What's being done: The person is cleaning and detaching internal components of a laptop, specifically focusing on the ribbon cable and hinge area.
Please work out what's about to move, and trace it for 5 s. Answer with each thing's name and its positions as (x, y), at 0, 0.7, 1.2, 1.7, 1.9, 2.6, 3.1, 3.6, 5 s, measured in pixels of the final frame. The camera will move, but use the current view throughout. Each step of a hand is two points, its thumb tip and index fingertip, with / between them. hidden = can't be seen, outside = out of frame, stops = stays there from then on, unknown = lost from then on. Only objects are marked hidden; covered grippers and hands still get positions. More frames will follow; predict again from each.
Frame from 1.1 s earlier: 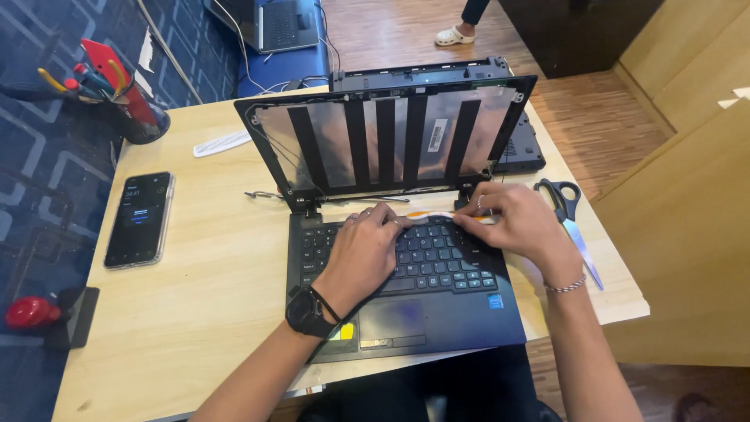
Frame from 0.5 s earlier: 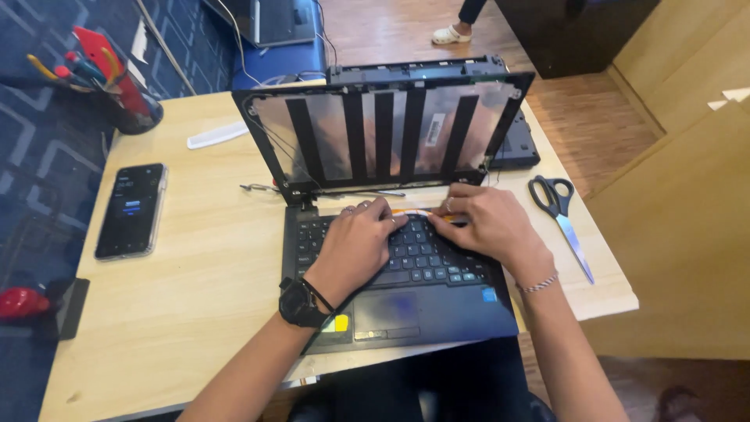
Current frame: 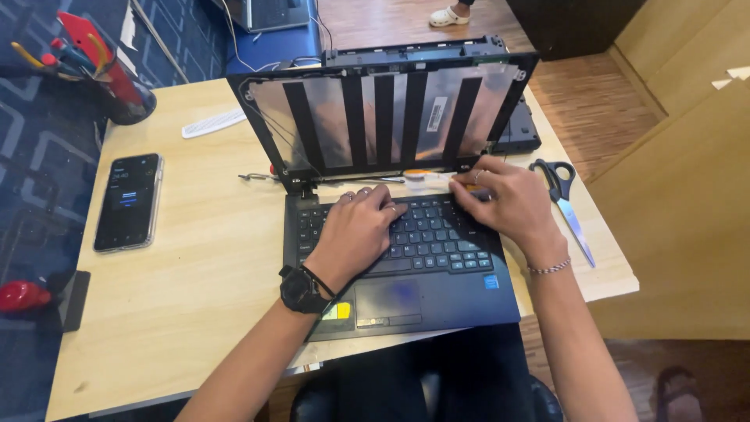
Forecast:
orange and white toothbrush: (449, 177) (440, 175) (455, 164) (460, 160) (459, 161) (458, 162) (458, 163) (457, 164) (451, 173)
left hand: (386, 215)/(402, 216) (382, 215)/(399, 216) (393, 215)/(419, 202) (422, 222)/(436, 197) (414, 225)/(435, 182) (421, 219)/(435, 185) (391, 225)/(422, 181) (412, 220)/(434, 191) (410, 216)/(426, 202)
right hand: (451, 189)/(456, 186) (447, 181)/(446, 177) (459, 171)/(458, 169) (465, 167)/(466, 167) (465, 168)/(468, 167) (462, 169)/(466, 169) (462, 169)/(463, 169) (460, 171)/(462, 170) (455, 178)/(459, 179)

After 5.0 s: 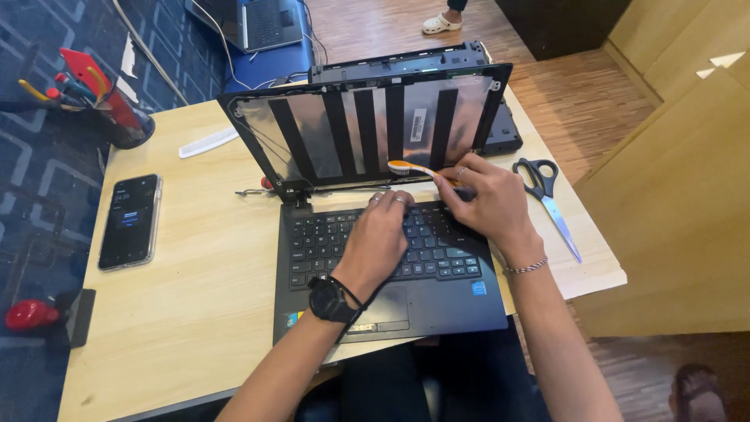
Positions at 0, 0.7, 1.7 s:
orange and white toothbrush: (431, 173) (457, 206) (449, 206)
left hand: (396, 218)/(410, 203) (378, 195)/(384, 194) (376, 195)/(381, 192)
right hand: (435, 178)/(440, 179) (457, 209)/(458, 206) (454, 213)/(458, 211)

